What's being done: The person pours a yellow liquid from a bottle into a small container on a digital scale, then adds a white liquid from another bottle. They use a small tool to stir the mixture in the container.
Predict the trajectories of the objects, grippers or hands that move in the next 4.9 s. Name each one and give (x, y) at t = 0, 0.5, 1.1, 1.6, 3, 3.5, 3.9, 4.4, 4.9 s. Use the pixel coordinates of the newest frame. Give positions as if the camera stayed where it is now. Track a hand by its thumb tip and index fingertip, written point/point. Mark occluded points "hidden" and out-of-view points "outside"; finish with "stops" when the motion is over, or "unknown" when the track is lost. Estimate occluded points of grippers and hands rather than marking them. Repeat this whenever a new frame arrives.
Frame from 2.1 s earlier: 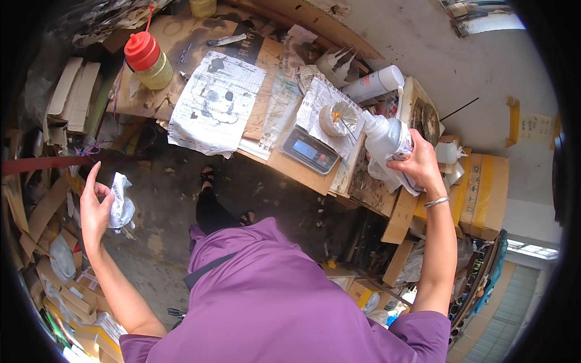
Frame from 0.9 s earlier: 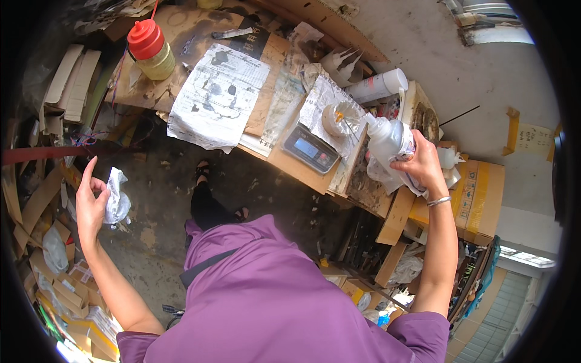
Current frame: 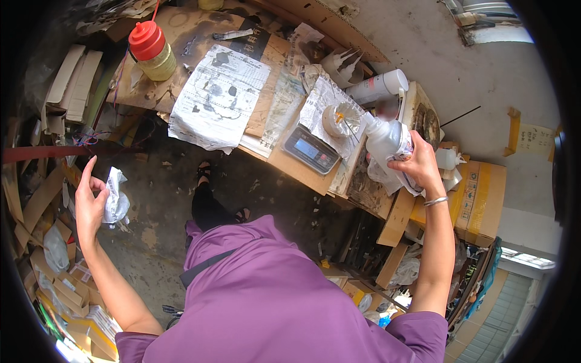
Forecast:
translucent white plastic bottle with paper wrap: (389, 142) (389, 141) (402, 144) (410, 145) (390, 137) stops
right hand: (392, 164)/(402, 138) (392, 165)/(402, 137) (400, 169)/(409, 136) (406, 169)/(415, 134) (398, 160)/(408, 134) (399, 157)/(407, 127) (399, 156)/(408, 130) (396, 157)/(407, 133) (393, 159)/(404, 133)

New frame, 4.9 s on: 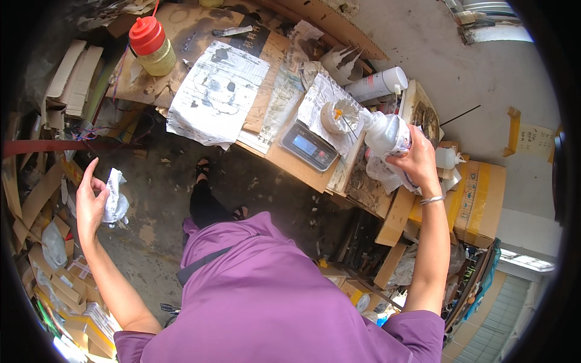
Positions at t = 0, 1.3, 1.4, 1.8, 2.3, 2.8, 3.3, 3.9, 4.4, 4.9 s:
translucent white plastic bottle with paper wrap: (388, 135) (430, 140) (470, 153) (450, 272) (405, 292) (432, 208) (402, 142) (396, 133) (391, 137) (390, 138)
small tube wrapped in crumpled paper: (115, 199) (113, 201) (113, 201) (127, 191) (145, 178) (127, 197) (123, 205) stops
left hand: (104, 194)/(97, 158) (102, 194)/(96, 157) (102, 194)/(96, 157) (116, 183)/(116, 148) (136, 168)/(144, 133) (118, 189)/(118, 155) (113, 199)/(109, 167) stops
right hand: (392, 157)/(403, 130) (428, 160)/(438, 140) (467, 175)/(465, 155) (453, 281)/(452, 271) (402, 295)/(405, 293) (420, 223)/(437, 207) (399, 165)/(413, 133) (399, 157)/(409, 125) (396, 160)/(405, 129) (395, 160)/(403, 130)

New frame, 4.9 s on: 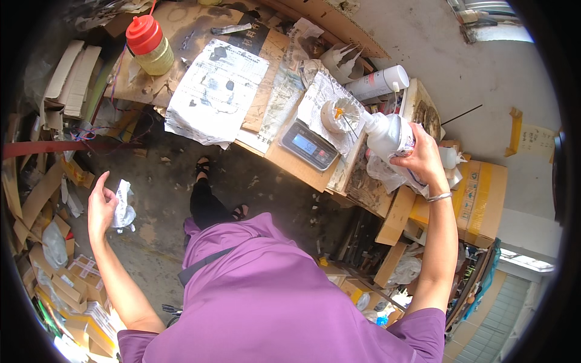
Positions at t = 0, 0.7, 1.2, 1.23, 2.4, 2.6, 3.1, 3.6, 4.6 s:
translucent white plastic bottle with paper wrap: (390, 137) (391, 137) (392, 137) (391, 137) (390, 135) (390, 136) (390, 137) (389, 139) (435, 290)
small tube wrapped in crumpled paper: (123, 207) (121, 205) (122, 203) (122, 203) (121, 205) (121, 205) (120, 206) (119, 208) (133, 189)
right hand: (395, 160)/(404, 129) (396, 160)/(405, 129) (398, 159)/(405, 129) (398, 159)/(405, 129) (397, 158)/(404, 129) (396, 159)/(404, 129) (393, 160)/(403, 130) (390, 163)/(399, 131) (437, 294)/(435, 289)

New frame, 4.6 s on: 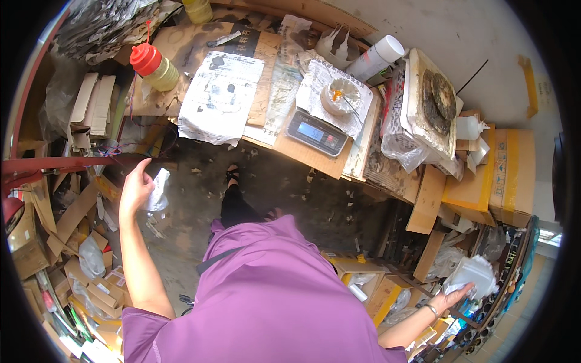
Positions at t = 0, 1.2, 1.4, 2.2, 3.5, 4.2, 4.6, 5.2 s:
translucent white plastic bottle with paper wrap: (472, 279) (529, 132) (523, 62) hidden hidden hidden hidden hidden
small tube wrapped in crumpled paper: (158, 192) (141, 204) (142, 202) (137, 218) (267, 112) (297, 157) (295, 167) (311, 157)
left hand: (150, 185)/(150, 159) (134, 198)/(128, 175) (133, 199)/(127, 177) (127, 214)/(121, 197) (247, 112)/(233, 99) (285, 169)/(275, 145) (284, 177)/(280, 134) (301, 154)/(303, 143)
right hand: (474, 284)/(473, 278) (534, 146)/(528, 135) (526, 72)/(524, 65) unknown

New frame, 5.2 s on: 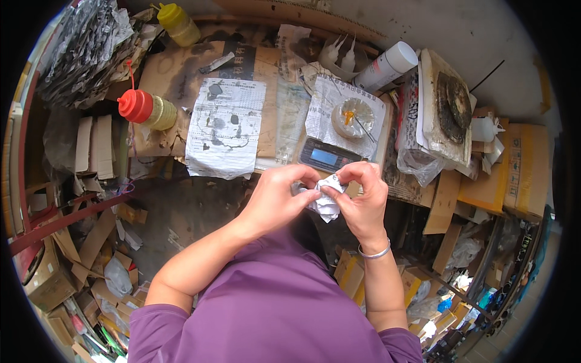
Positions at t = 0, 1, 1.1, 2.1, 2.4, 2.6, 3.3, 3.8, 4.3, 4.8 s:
small tube wrapped in crumpled paper: (326, 198) (364, 193) (364, 193) (373, 188) (390, 135) (365, 118) (348, 111) (347, 112) (346, 114) (366, 112)
tiny white tube cap: hidden hidden hidden (362, 184) (347, 180) (299, 194) (251, 218) (245, 221) (242, 223) (238, 226)
left hand: (315, 195)/(316, 182) (357, 201)/(362, 191) (356, 201)/(361, 190) (361, 186)/(341, 166) (342, 186)/(329, 169) (298, 200)/(287, 186) (250, 218)/(241, 211) (243, 220)/(235, 214) (239, 222)/(232, 217) (235, 224)/(227, 219)
right hand: (325, 188)/(343, 176) (363, 203)/(367, 187) (361, 208)/(367, 187) (373, 198)/(374, 180) (392, 136)/(390, 135) (378, 116)/(381, 119) (363, 113)/(363, 116) (362, 115)/(364, 119) (362, 116)/(364, 120) (370, 115)/(365, 110)

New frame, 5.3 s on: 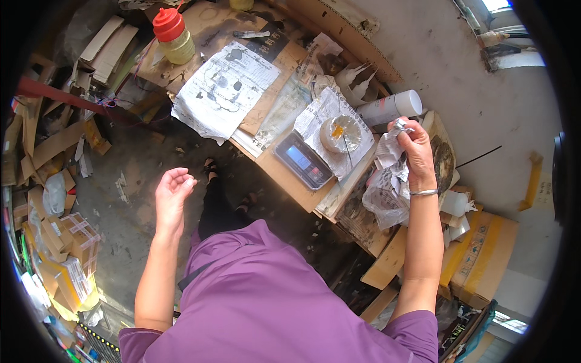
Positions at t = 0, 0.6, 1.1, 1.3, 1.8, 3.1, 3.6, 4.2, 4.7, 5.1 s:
small tube wrapped in crumpled paper: (392, 142) (383, 145) (343, 125) (339, 125) (337, 126) (412, 145) (413, 150) (379, 137) (348, 133) (334, 146)
tiny white tube cap: (194, 181) (198, 185) (190, 190) (189, 191) (186, 190) (185, 191) (189, 197) (179, 216) hidden hidden
left hand: (191, 179)/(187, 171) (195, 182)/(192, 174) (187, 187)/(183, 179) (185, 187)/(181, 180) (183, 185)/(179, 179) (183, 187)/(179, 179) (187, 193)/(183, 185) (178, 213)/(173, 205) (311, 179)/(308, 162) (313, 157)/(313, 153)
right hand: (396, 135)/(398, 126) (379, 146)/(379, 139) (352, 135)/(353, 138) (353, 135)/(352, 138) (350, 136)/(350, 140) (427, 138)/(427, 128) (430, 144)/(433, 135) (392, 130)/(395, 120) (362, 125)/(372, 120) (336, 156)/(346, 147)

